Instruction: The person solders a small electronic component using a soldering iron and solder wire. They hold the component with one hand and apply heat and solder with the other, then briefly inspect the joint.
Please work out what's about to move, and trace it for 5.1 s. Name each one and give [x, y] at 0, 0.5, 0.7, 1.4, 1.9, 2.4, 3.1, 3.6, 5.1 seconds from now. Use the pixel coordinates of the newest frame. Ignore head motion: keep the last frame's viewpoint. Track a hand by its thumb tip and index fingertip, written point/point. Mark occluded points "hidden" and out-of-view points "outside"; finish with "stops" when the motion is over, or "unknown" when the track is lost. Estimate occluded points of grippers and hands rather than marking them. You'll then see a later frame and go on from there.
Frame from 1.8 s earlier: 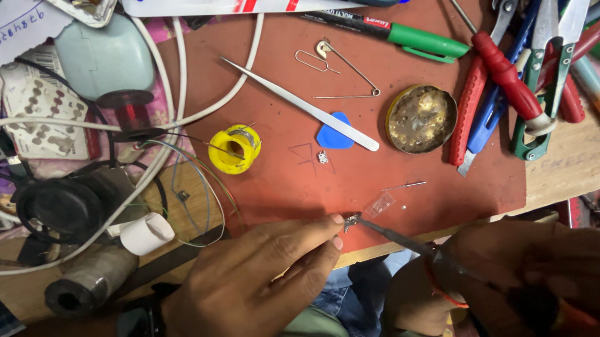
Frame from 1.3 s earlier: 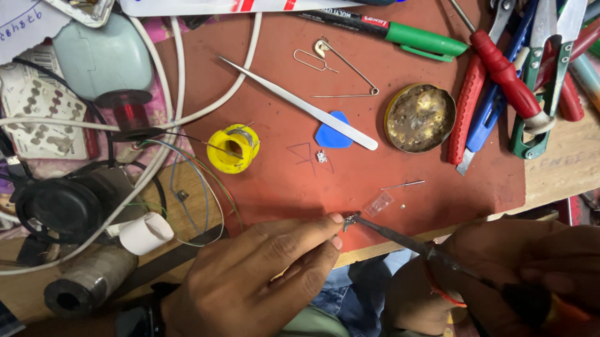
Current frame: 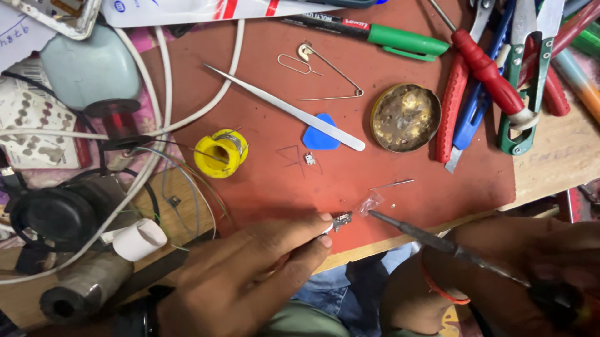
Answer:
soldering iron: [536, 288] [539, 293] [526, 293] outside hidden hidden hidden hidden hidden
small circuit board: [339, 221] [339, 221] [340, 222] [324, 223] [332, 232] [330, 307] [369, 329] outside outside
left hand: [311, 265]/[320, 238] [313, 252]/[315, 239] [314, 253]/[316, 240] [285, 267]/[293, 248] [303, 246]/[318, 251] [314, 313]/[316, 329] outside outside outside
right hand: [518, 281]/[534, 267] [514, 276]/[525, 263] [516, 273]/[524, 260] outside unknown

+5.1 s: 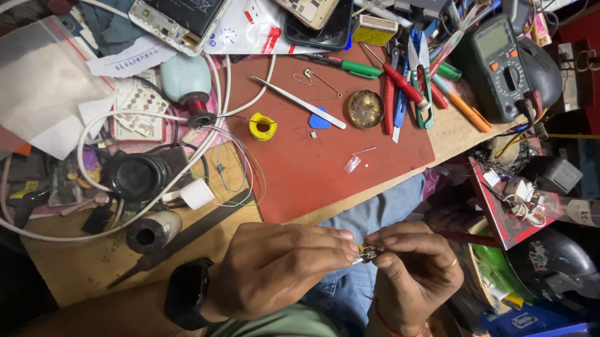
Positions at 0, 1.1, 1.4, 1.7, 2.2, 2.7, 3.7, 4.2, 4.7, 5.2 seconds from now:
small circuit board: [367, 254] [356, 256] [354, 256] [351, 250] [344, 258] [347, 255] [358, 253] [365, 250] [339, 184] [338, 193]
small white sticker scrap: hidden hidden hidden hidden hidden hidden [354, 272] [361, 265] [324, 208] [296, 164]
left hand: [347, 264]/[345, 252] [345, 307]/[332, 287] [346, 278]/[329, 242] [342, 271]/[329, 238] [342, 268]/[328, 243] [343, 266]/[330, 241] [345, 275]/[332, 252] [347, 267]/[349, 242] [320, 213]/[328, 179] [320, 219]/[328, 184]
right hand: [376, 255]/[391, 248] [392, 275]/[402, 267] [367, 260]/[380, 253] [347, 253]/[364, 244] [343, 244]/[372, 242] [350, 237]/[363, 237] [357, 255]/[377, 260] [367, 243]/[382, 250] [353, 164]/[353, 152] [382, 174]/[392, 178]

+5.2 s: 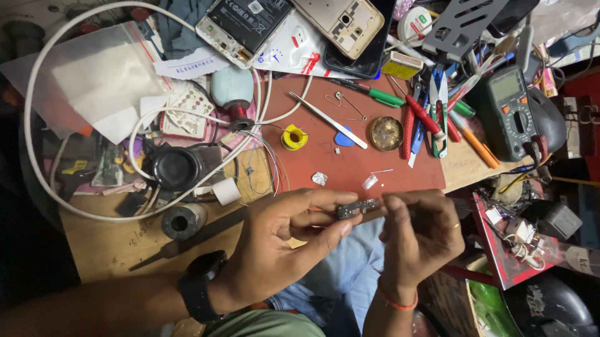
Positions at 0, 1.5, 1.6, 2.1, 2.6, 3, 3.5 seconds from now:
small circuit board: [358, 208] [441, 264] [440, 263] [453, 271] [396, 227] [412, 235] [475, 238]
opened smartphone with exposed battery: [247, 21] outside outside [219, 17] [361, 201] [404, 230] [391, 265]
left hand: [339, 231]/[349, 199] [258, 19]/outside [252, 23]/outside [248, 65]/[176, 3] [362, 237]/[340, 149] [413, 275]/[378, 184] [389, 290]/[394, 242]
right hand: [397, 197]/[406, 202] [453, 270]/[449, 256] [451, 269]/[448, 256] [460, 280]/[472, 272] [377, 271]/[399, 239] [359, 280]/[413, 247] [416, 299]/[476, 250]

